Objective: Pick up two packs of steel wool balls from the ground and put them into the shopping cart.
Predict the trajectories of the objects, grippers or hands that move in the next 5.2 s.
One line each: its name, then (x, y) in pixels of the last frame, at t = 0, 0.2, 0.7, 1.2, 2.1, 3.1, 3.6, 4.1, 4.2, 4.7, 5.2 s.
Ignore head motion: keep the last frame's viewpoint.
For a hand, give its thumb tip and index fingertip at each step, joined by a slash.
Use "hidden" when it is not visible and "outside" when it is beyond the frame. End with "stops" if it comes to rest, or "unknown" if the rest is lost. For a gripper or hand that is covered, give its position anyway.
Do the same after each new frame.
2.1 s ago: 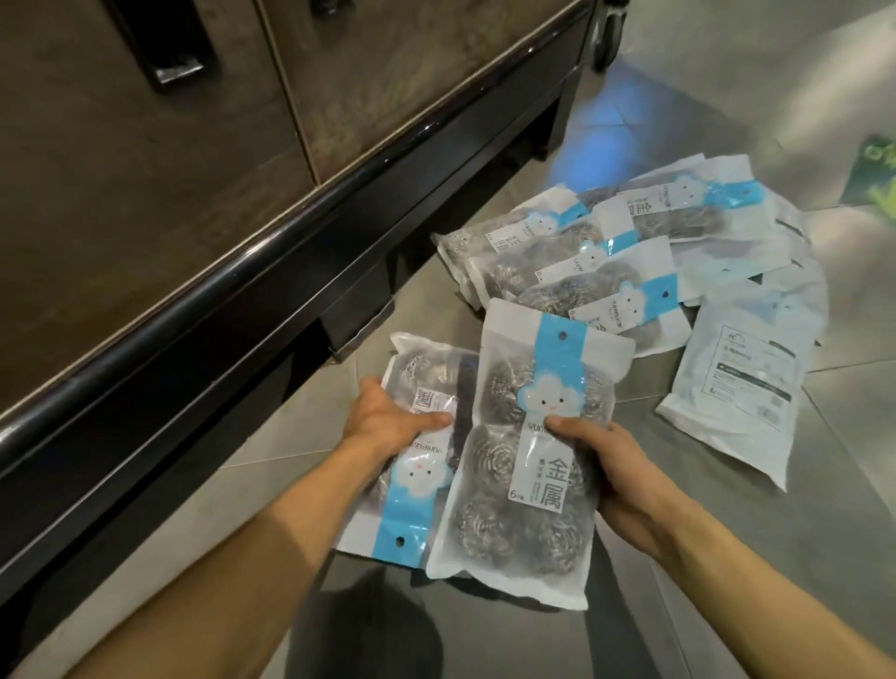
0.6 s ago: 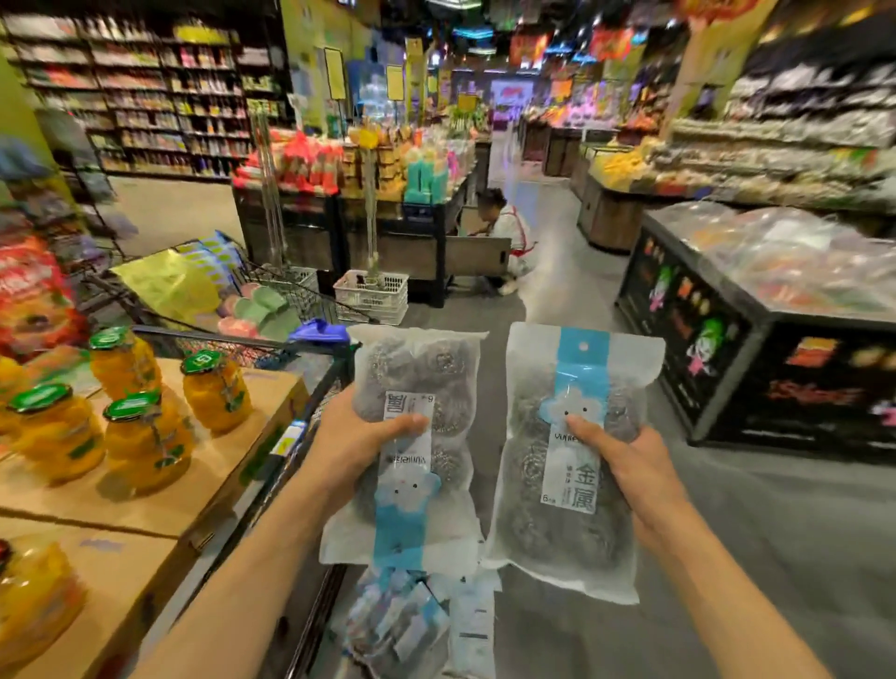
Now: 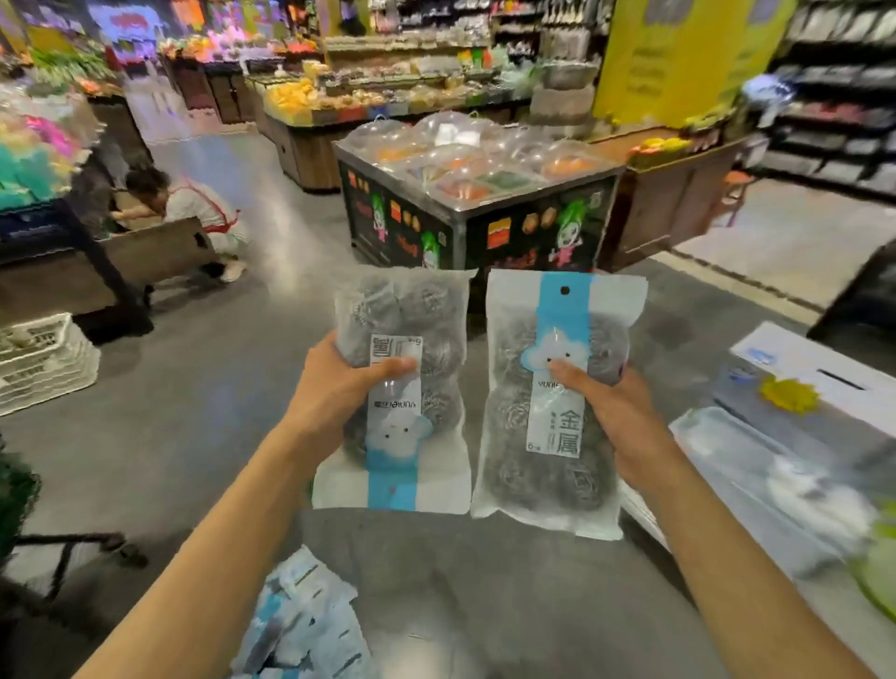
steel wool pack with blue stripe: (396, 392) (540, 367) outside hidden hidden hidden hidden hidden hidden hidden hidden
steel wool pack with blue stripe: (557, 403) (698, 430) outside hidden hidden hidden hidden hidden hidden hidden hidden
left hand: (415, 366)/(397, 345) (562, 348)/(548, 330) outside unknown
right hand: (550, 364)/(563, 344) (710, 391)/(721, 372) outside unknown

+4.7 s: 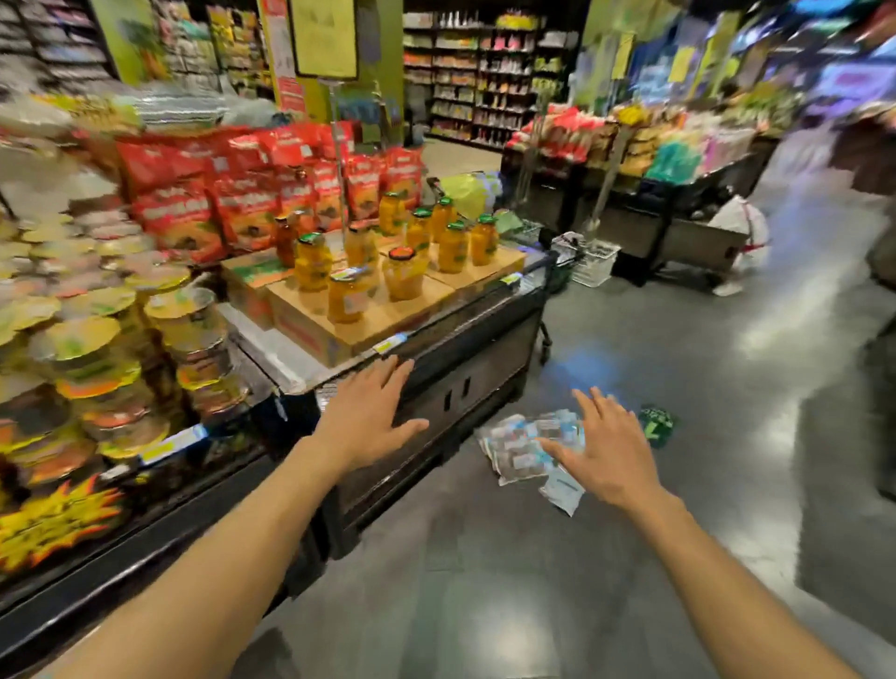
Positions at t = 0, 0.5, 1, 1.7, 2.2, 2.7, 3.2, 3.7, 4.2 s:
steel wool pack with blue stripe: (522, 462) (522, 462) (522, 462) (522, 462) (522, 461) (533, 447) (584, 327) (653, 216) (724, 247)
steel wool pack with white label back: (563, 490) (563, 490) (563, 490) (563, 490) (558, 482) (568, 462) (637, 345) (718, 237) (780, 296)
left hand: (429, 416)/(410, 354) (555, 357)/(542, 326) (576, 336)/(567, 318) (550, 434)/(546, 419) (536, 454)/(527, 436) (542, 445)/(540, 433) (586, 322)/(586, 315) (658, 212)/(657, 207) (734, 245)/(744, 237)
right hand: (537, 436)/(577, 387) (638, 372)/(679, 358) (636, 352)/(663, 346) (575, 458)/(592, 459) (561, 476)/(566, 479) (568, 460)/(576, 459) (639, 343)/(645, 346) (723, 237)/(738, 233) (785, 285)/(817, 286)

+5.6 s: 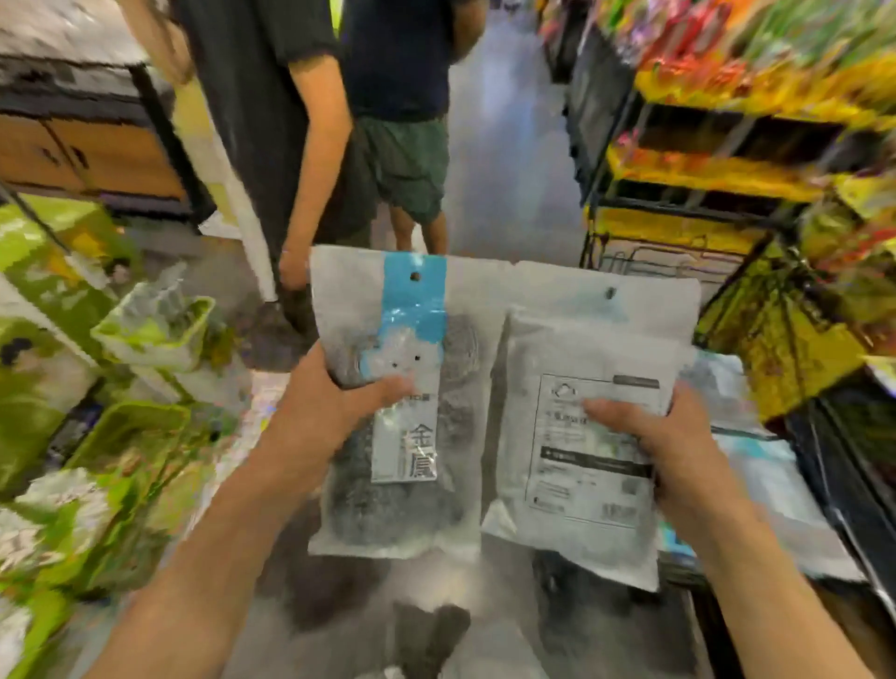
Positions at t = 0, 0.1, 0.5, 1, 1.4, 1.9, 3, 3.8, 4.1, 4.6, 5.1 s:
steel wool pack with blue stripe: (403, 403) (479, 372) (674, 312) (713, 288) (712, 308) (679, 371) hidden hidden hidden hidden hidden
steel wool pack with white label back: (588, 420) (661, 409) (823, 384) (775, 398) (712, 425) (724, 436) hidden hidden hidden hidden hidden
left hand: (420, 391)/(387, 346) (492, 353)/(475, 317) (687, 302)/(686, 275) (721, 291)/(729, 274) (707, 322)/(738, 321) (683, 379)/(723, 399) outside unknown
right hand: (583, 414)/(596, 367) (657, 401)/(671, 364) (812, 386)/(838, 372) (754, 408)/(797, 415) (706, 456)/(741, 463) (727, 455)/(760, 472) unknown

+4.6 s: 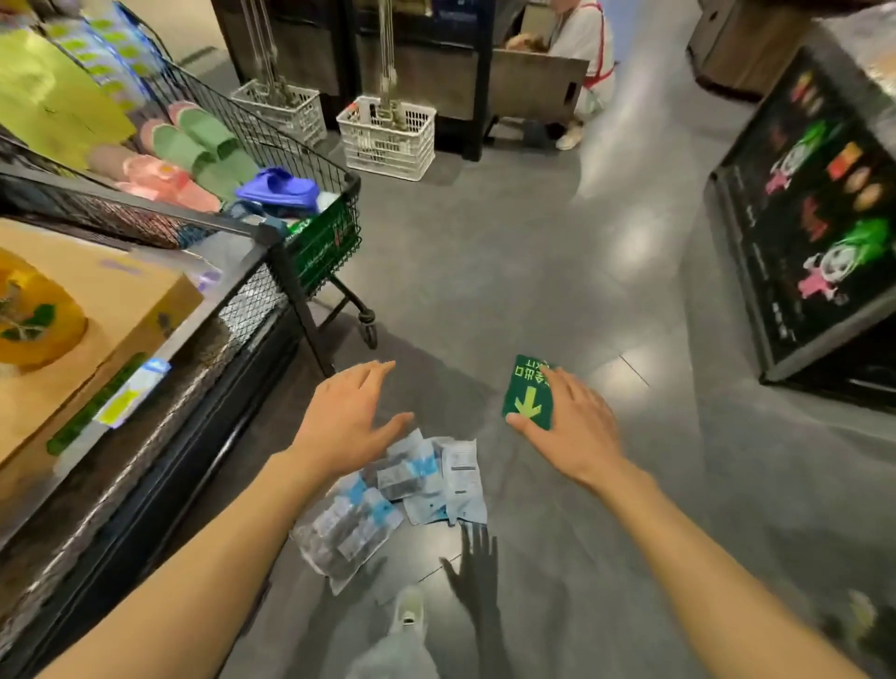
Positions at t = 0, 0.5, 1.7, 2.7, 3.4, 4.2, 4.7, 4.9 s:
steel wool pack with blue stripe: (406, 475) (406, 475) (411, 447) (556, 271) hidden hidden hidden hidden
steel wool pack with white label back: (463, 480) (463, 480) (473, 473) (750, 388) hidden hidden hidden hidden
left hand: (414, 412)/(388, 363) (426, 431)/(410, 406) (413, 448)/(408, 436) (583, 232)/(563, 215) unknown
right hand: (504, 411)/(545, 363) (459, 430)/(479, 406) (465, 458)/(478, 445) (770, 294)/(805, 273) unknown

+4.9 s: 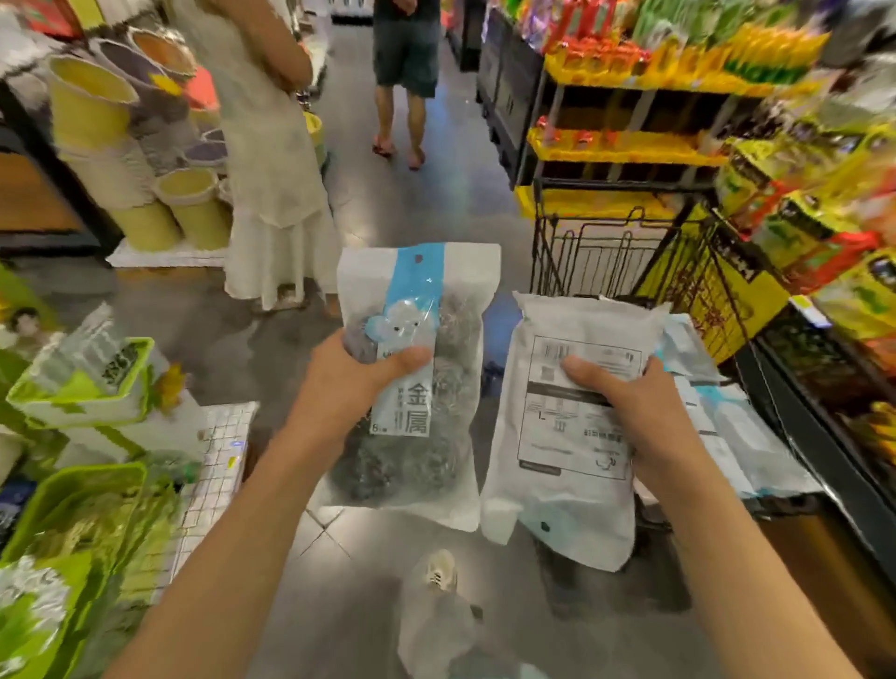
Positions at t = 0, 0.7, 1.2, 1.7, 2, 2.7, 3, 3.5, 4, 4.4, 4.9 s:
steel wool pack with blue stripe: (409, 385) (624, 246) (702, 265) (692, 325) (694, 340) hidden hidden hidden hidden hidden hidden
steel wool pack with white label back: (574, 424) (718, 319) (768, 353) (742, 412) (747, 400) hidden hidden hidden hidden hidden hidden
left hand: (424, 351)/(408, 326) (644, 236)/(644, 227) (714, 265)/(725, 257) (686, 329)/(711, 334) (706, 348)/(742, 352) outside outside unknown
right hand: (561, 361)/(583, 337) (714, 293)/(767, 301) (742, 338)/(816, 352) (728, 401)/(776, 398) (773, 390)/(836, 403) outside outside unknown

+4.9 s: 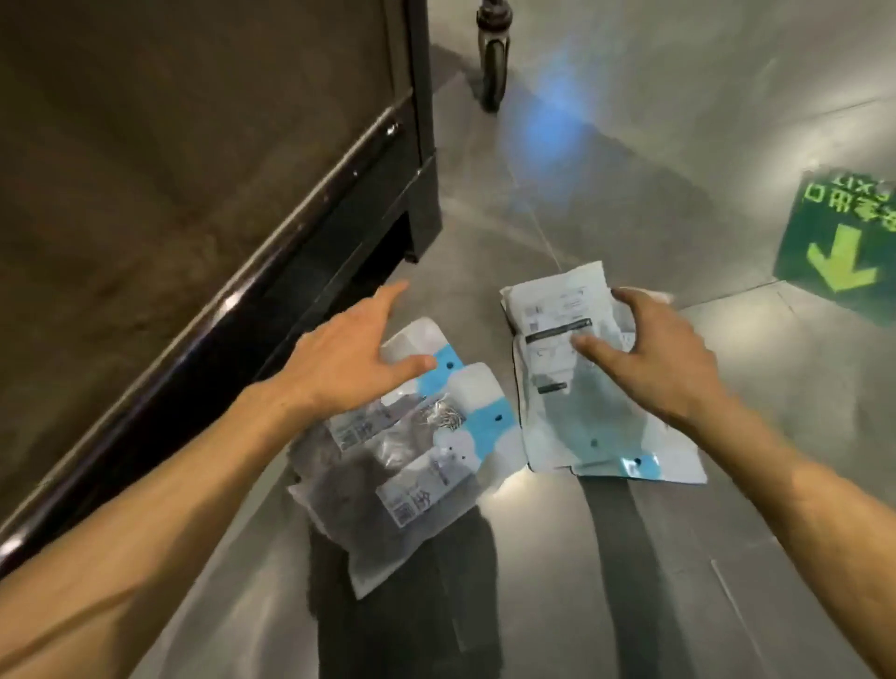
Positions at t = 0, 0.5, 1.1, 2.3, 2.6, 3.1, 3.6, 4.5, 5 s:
steel wool pack with blue stripe: (413, 480) (425, 490) (410, 432) hidden hidden hidden hidden hidden hidden
steel wool pack with white label back: (571, 367) (568, 371) (724, 360) hidden hidden hidden hidden hidden hidden
left hand: (442, 359)/(405, 281) (454, 494)/(415, 410) (418, 455)/(404, 384) unknown
right hand: (572, 337)/(613, 293) (558, 353)/(600, 342) (729, 335)/(733, 315) unknown

